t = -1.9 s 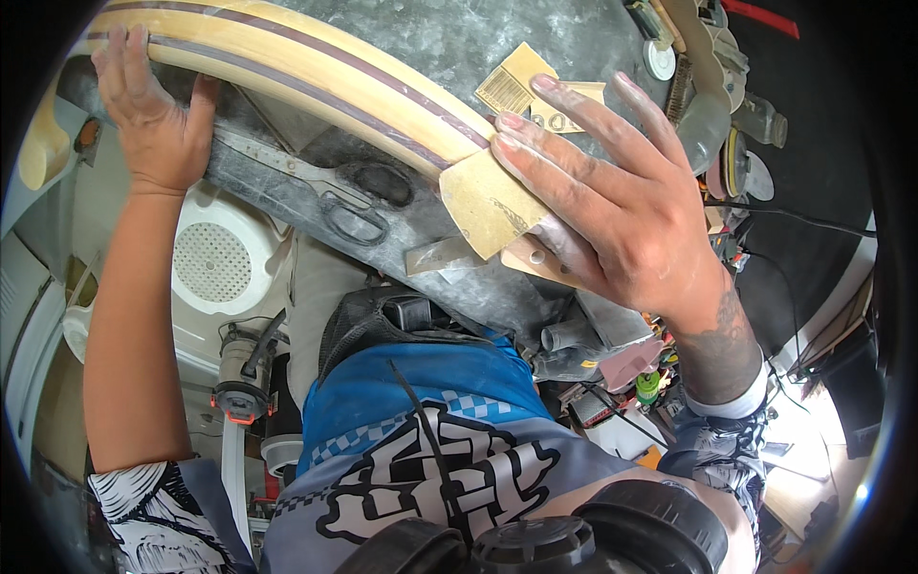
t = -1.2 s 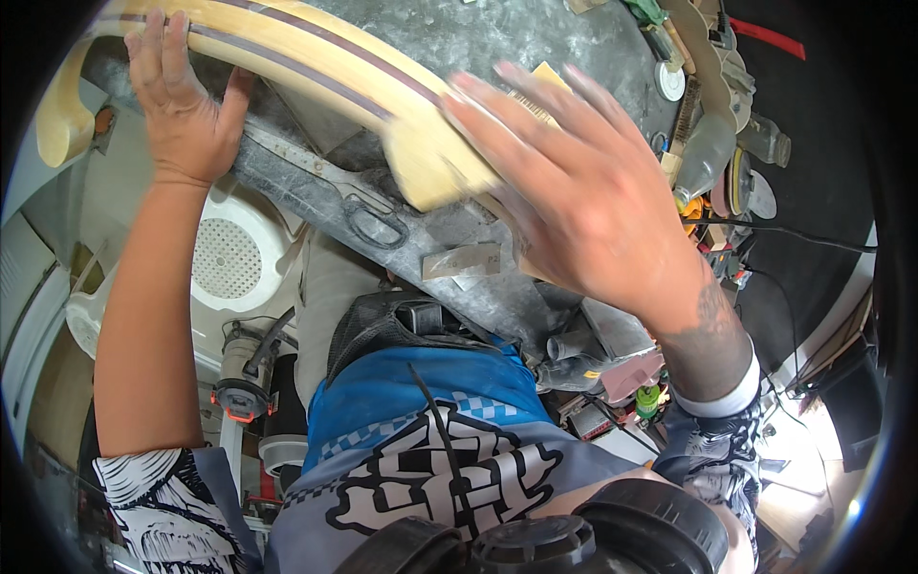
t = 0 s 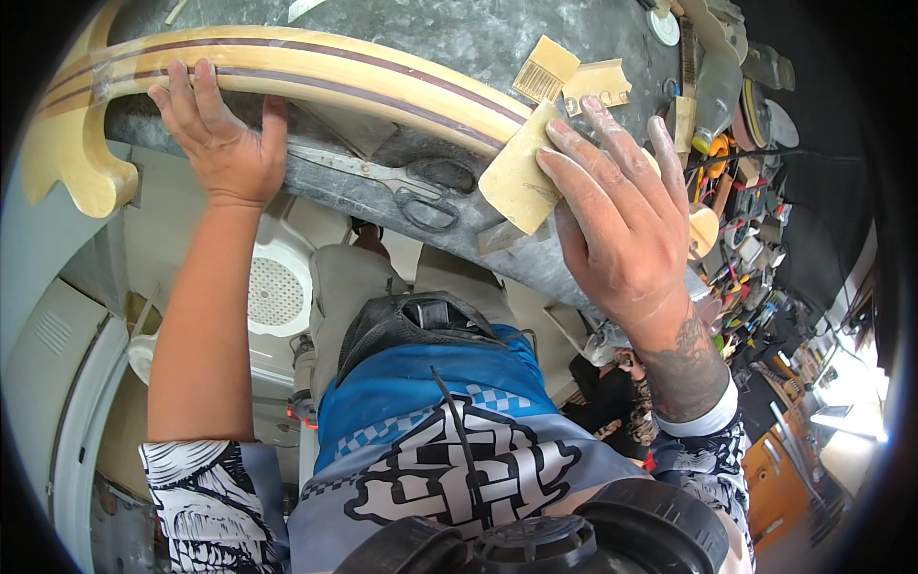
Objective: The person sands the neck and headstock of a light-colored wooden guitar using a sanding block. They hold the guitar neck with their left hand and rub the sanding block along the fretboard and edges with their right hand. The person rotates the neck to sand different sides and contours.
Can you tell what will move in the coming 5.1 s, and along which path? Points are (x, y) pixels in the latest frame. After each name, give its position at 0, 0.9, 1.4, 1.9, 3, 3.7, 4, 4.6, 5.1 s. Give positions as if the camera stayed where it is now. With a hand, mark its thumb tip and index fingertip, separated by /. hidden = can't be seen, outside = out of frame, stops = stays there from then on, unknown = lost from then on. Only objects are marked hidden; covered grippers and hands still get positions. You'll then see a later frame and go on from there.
light wooden guitar with striped neck: (280, 62) (305, 53) (295, 47) (270, 51) (235, 63) (234, 73) (239, 79) (234, 81) (231, 81)
folded tan sandpaper piece: (531, 169) (496, 156) (571, 173) (536, 158) (406, 115) (441, 143) (532, 170) (355, 140) (354, 146)
left hand: (287, 93)/(207, 58) (312, 90)/(237, 44) (311, 89)/(235, 46) (299, 88)/(226, 48) (277, 94)/(198, 64) (266, 95)/(184, 67) (258, 101)/(177, 74) (249, 101)/(166, 79) (251, 104)/(167, 82)
right hand: (575, 197)/(556, 155) (532, 187)/(514, 113) (589, 204)/(563, 131) (568, 192)/(529, 117) (469, 139)/(395, 74) (501, 176)/(410, 110) (553, 200)/(501, 129) (424, 159)/(338, 98) (418, 164)/(342, 97)

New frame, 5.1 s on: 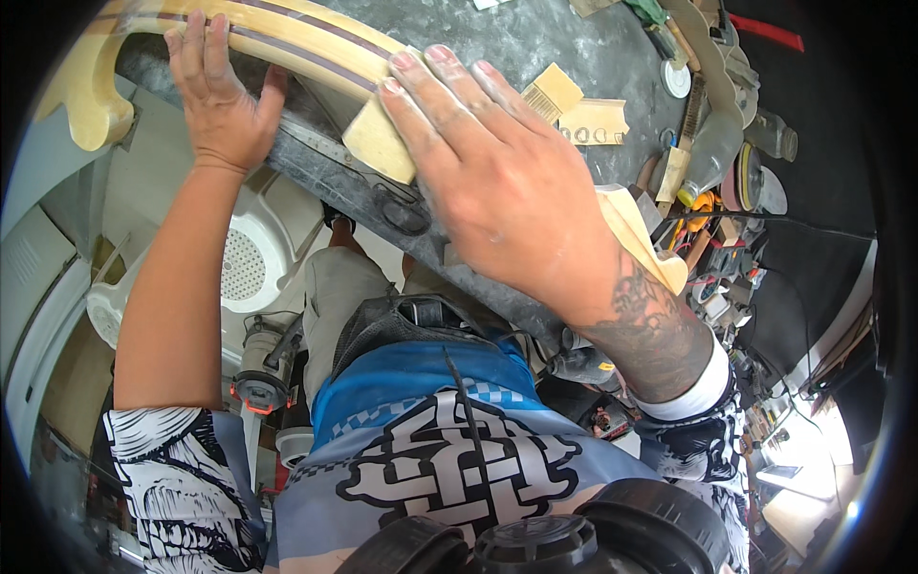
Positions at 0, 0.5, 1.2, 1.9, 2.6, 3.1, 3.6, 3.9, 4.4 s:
light wooden guitar with striped neck: (287, 34) (287, 35) (293, 33) (149, 11) stops
folded tan sandpaper piece: (390, 132) (424, 155) (492, 190) (188, 41) (191, 47) (315, 82) (245, 62) (141, 28) (165, 28)
left hand: (287, 65)/(223, 14) (286, 66)/(221, 15) (291, 63)/(231, 11) (255, 66)/(153, 53) (250, 79)/(156, 53) (250, 81)/(156, 61) (257, 84)/(157, 62) stops
right hand: (443, 166)/(395, 84) (477, 188)/(432, 104) (536, 231)/(505, 155) (225, 45)/(195, 3) (230, 48)/(178, 18) (363, 100)/(297, 36) (287, 62)/(225, 20) unknown

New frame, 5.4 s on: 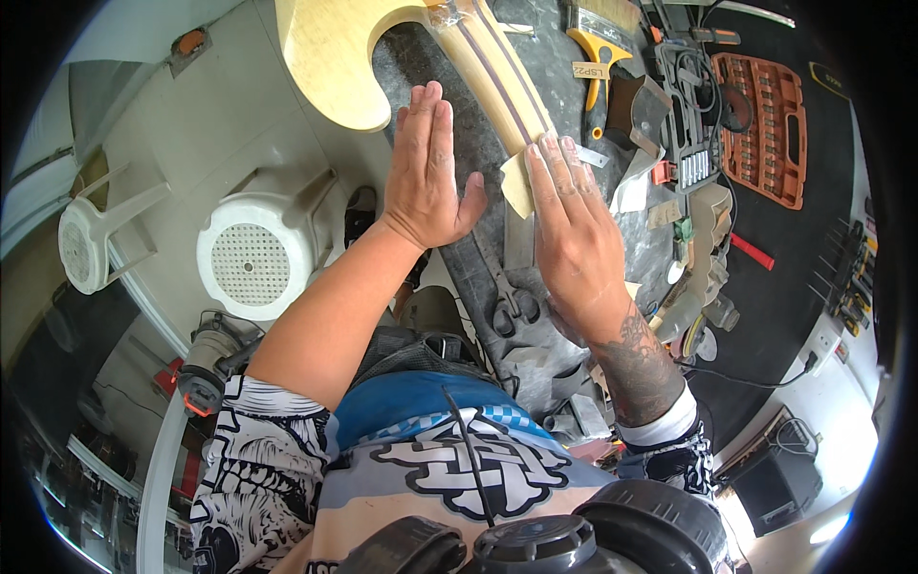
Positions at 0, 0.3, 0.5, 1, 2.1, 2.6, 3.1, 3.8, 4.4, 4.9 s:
light wooden guitar with striped neck: (498, 83) (498, 83) (498, 83) (498, 83) (498, 83) (498, 83) (498, 83) (498, 83) (496, 112) (472, 90)
folded tan sandpaper piece: (525, 179) (453, 57) (517, 165) (517, 167) (466, 62) (461, 68) (474, 76) (566, 268) (577, 294) (543, 165)
left hand: (474, 171)/(443, 99) (476, 171)/(453, 95) (473, 172)/(451, 97) (476, 183)/(452, 105) (482, 195)/(450, 123) (481, 194)/(456, 120) (475, 184)/(457, 104) (480, 230)/(510, 147) unknown
right hand: (535, 197)/(532, 138) (489, 97)/(475, 35) (536, 188)/(527, 128) (536, 197)/(526, 131) (491, 111)/(474, 41) (494, 115)/(468, 38) (503, 115)/(484, 44) (571, 303)/(585, 249) (551, 303)/(605, 298) (496, 176)/(545, 148)

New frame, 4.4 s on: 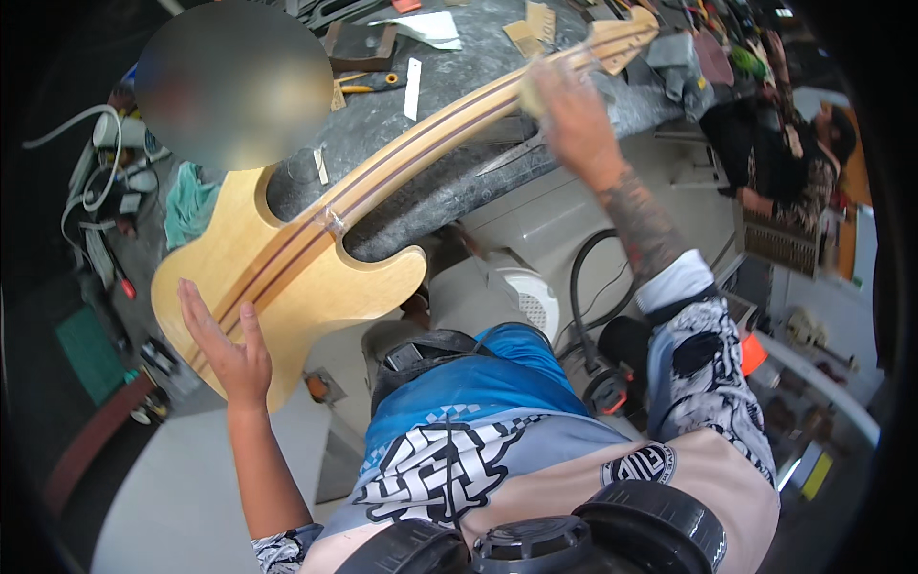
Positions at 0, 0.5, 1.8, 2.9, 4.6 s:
light wooden guitar with striped neck: (390, 165) (370, 181) (372, 197) hidden (350, 197)
folded tan sandpaper piece: (535, 90) (429, 134) (583, 65) (556, 69) (550, 84)
left hand: (240, 305)/(191, 280) (280, 222)/(257, 174) (278, 240)/(243, 195) unknown
right hand: (545, 111)/(536, 68) (443, 167)/(415, 138) (558, 81)/(577, 55) (538, 88)/(555, 55) (531, 101)/(539, 75)

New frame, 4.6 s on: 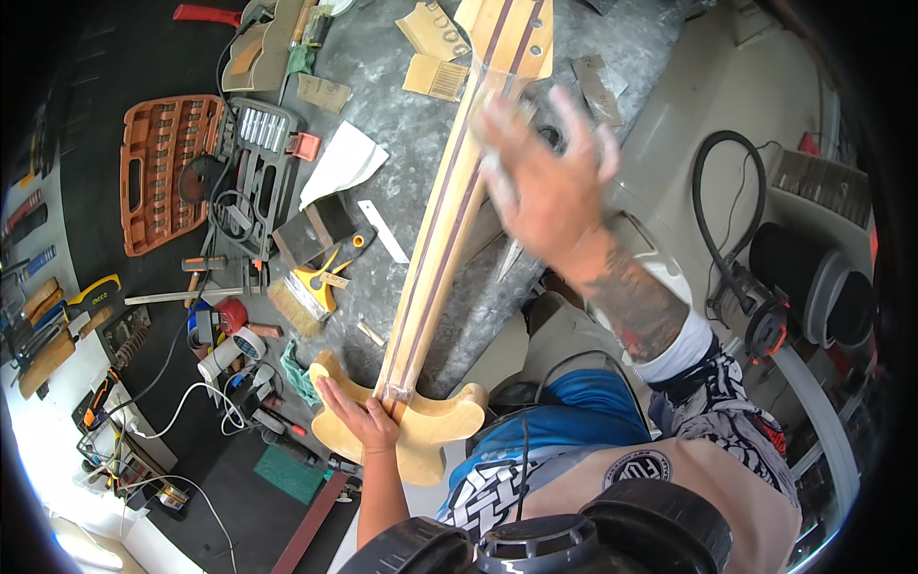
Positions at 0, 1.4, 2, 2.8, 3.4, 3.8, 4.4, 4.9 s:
light wooden guitar with striped neck: (426, 294) (421, 249) (307, 341) (284, 479) (278, 481) (278, 473) (274, 483) (269, 481)
folded tan sandpaper piece: (496, 126) (585, 277) (452, 570) hidden hidden hidden hidden hidden
left hand: (369, 399)/(326, 379) (426, 335)/(385, 304) (360, 441)/(326, 402) (354, 524)/(319, 505) stops
right hand: (491, 169)/(475, 128) (581, 289)/(578, 252) (502, 536)/outside unknown

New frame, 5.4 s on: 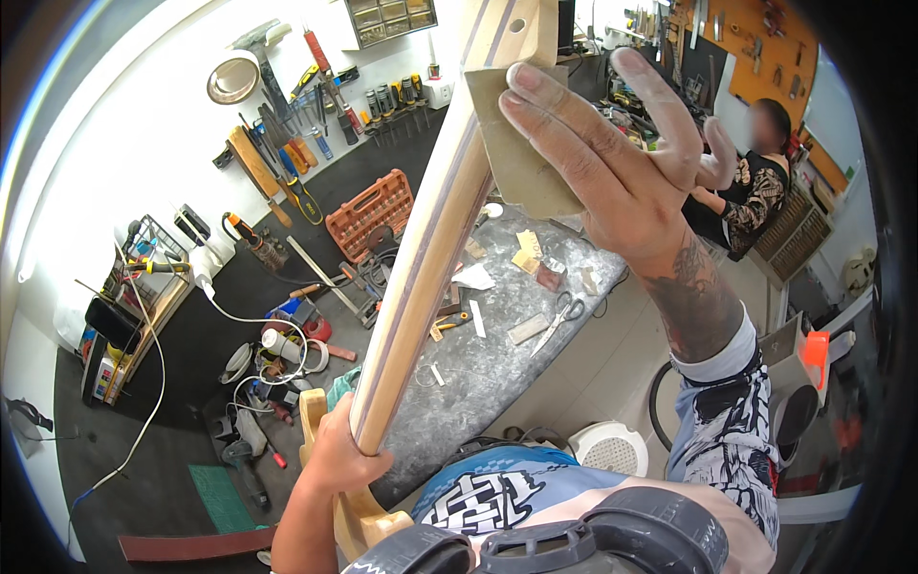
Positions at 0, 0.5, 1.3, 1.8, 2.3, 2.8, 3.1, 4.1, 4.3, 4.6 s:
light wooden guitar with striped neck: (404, 319) (401, 321) (409, 322) (412, 323) stops
folded tan sandpaper piece: (524, 142) (509, 148) (505, 173) (561, 243) (540, 331) (527, 201) (514, 201) (534, 157) (548, 153) (552, 154)
right hand: (529, 156)/(516, 104) (525, 149)/(518, 101) (516, 178)/(502, 134) (569, 197)/(543, 184) (526, 282)/(492, 305) (532, 210)/(519, 164) (518, 215)/(487, 178) (541, 166)/(524, 124) (529, 173)/(521, 124) (522, 181)/(522, 125)

